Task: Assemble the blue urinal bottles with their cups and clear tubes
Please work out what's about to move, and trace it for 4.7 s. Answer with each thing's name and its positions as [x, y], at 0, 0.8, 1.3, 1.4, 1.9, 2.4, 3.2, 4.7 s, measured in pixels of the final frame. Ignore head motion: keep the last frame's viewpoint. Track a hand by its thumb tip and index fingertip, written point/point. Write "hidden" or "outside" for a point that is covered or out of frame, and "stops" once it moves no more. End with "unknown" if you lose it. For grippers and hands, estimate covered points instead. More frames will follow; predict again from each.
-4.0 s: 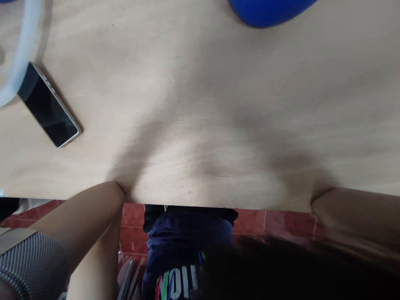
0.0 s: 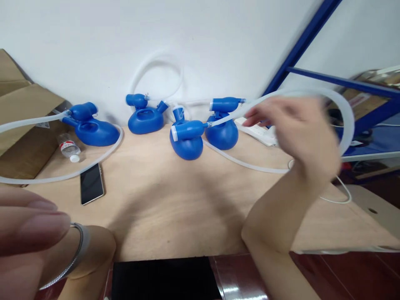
blue urinal bottle: [222, 133] [234, 148] [239, 156] [239, 157] [238, 156] [235, 161] [220, 182] [195, 186]
blue urinal cup: [225, 104] [237, 117] [244, 125] [244, 126] [240, 125] [233, 130] [203, 136] [171, 156]
clear corrugated tube: hidden [339, 139] [347, 141] [348, 141] [355, 141] [349, 138] [350, 136] [311, 179]
white plastic ring: [211, 104] [219, 119] [225, 127] [225, 128] [226, 127] [223, 132] [190, 138] [156, 157]
translucent plastic lid: hidden hidden hidden hidden hidden [221, 132] [189, 138] [134, 163]
right hand: [243, 117]/[239, 130] [232, 134]/[252, 117] [241, 134]/[253, 130] [245, 126]/[257, 130] [228, 118]/[230, 118] [223, 142]/[226, 125] [195, 153]/[190, 130] [162, 165]/[159, 148]

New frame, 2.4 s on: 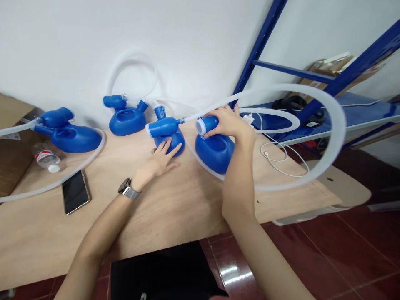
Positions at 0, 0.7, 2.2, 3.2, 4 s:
blue urinal bottle: [214, 152] [198, 173] [176, 182] [175, 184] [166, 200]
blue urinal bottle: [171, 143] hidden [161, 140] stops
blue urinal cup: [209, 124] [179, 133] [153, 154] [157, 151] [141, 164]
clear corrugated tube: [296, 122] [285, 122] [261, 160] [259, 156] [255, 156]
white plastic ring: [200, 127] [167, 136] [138, 158] [116, 165] [108, 168]
translucent plastic lid: [199, 127] [166, 136] [119, 166] hidden hidden
right hand: [201, 136]/[203, 120] [173, 150]/[167, 128] [146, 164]/[141, 149] [151, 162]/[144, 147] [136, 178]/[128, 156]

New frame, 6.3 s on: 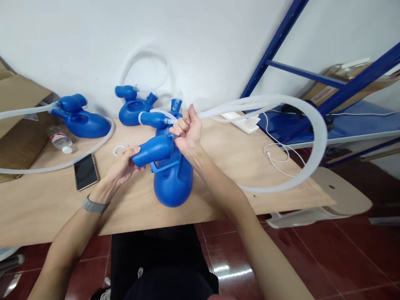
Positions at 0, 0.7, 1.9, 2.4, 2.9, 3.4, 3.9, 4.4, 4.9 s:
blue urinal bottle: [173, 181] [173, 181] [176, 176] [200, 173] [201, 175] [199, 176] [192, 179] [191, 177] [183, 180]
blue urinal cup: [154, 151] [124, 152] [140, 142] [128, 159] stops
blue urinal cup: [154, 119] hidden hidden [145, 134] [149, 100] [154, 92] [176, 109] [181, 106] [175, 109]
clear corrugated tube: [275, 103] [308, 117] [283, 138] stops
clear corrugated tube: [320, 133] [320, 133] [320, 133] [294, 133] [312, 107] [320, 86] [325, 123] [311, 134] [305, 134]
left hand: [141, 147]/[145, 150] [119, 177]/[111, 149] [133, 164]/[132, 149] [146, 143]/[145, 127] [154, 111]/[154, 93] [158, 103]/[161, 89] [175, 116]/[182, 103] [185, 115]/[190, 101] [171, 140]/[179, 133]
right hand: [189, 96]/[185, 123] [267, 80]/[259, 105] [174, 141]/[170, 122] [180, 146]/[167, 122] [180, 145]/[176, 134] [176, 143]/[171, 135] [170, 147]/[170, 126] [172, 148]/[173, 130] [166, 148]/[170, 127]

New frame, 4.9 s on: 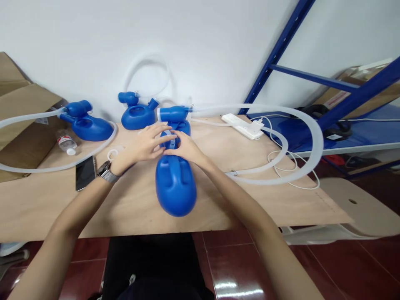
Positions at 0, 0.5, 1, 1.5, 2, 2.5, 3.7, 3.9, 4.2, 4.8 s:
blue urinal bottle: [176, 185] [182, 186] [183, 176] [181, 171] [183, 170] [180, 168] stops
left hand: [165, 145]/[175, 138] [165, 152]/[170, 152] [158, 136]/[160, 144] [131, 120]/[138, 135] [142, 119]/[142, 125] [146, 134]/[155, 133] [155, 151]/[153, 149] [158, 148]/[150, 152] [158, 147]/[152, 149] [153, 158]/[142, 157]
right hand: [162, 153]/[167, 131] [161, 165]/[162, 157] [162, 163]/[156, 154] [165, 165]/[153, 153] [162, 160]/[154, 145] [159, 160]/[151, 147] [159, 157]/[153, 148] [158, 159]/[153, 151] stops

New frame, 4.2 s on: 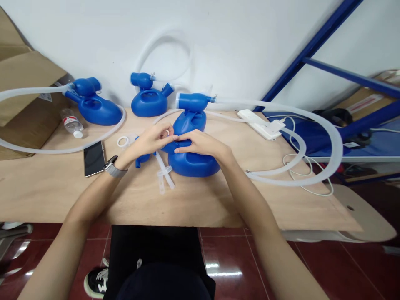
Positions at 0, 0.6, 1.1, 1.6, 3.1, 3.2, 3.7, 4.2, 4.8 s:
blue urinal bottle: [193, 161] [194, 161] [194, 160] [199, 159] [203, 157] stops
white plastic ring: [168, 133] [164, 140] [162, 134] [137, 135] hidden [133, 149] [131, 148] [132, 149] [126, 159]
left hand: [180, 138]/[171, 139] [172, 149]/[159, 147] [168, 136]/[154, 140] [144, 137]/[138, 140] [135, 145]/[144, 141] [134, 145]/[143, 142] [126, 139]/[142, 144] [124, 141]/[145, 140] [123, 141]/[126, 138]
right hand: [174, 152]/[169, 143] [174, 152]/[168, 141] [178, 153]/[170, 140] [180, 148]/[171, 129] [145, 158]/[142, 145] [145, 157]/[142, 144] [145, 159]/[141, 145] [144, 159]/[140, 145] [141, 167]/[141, 151]

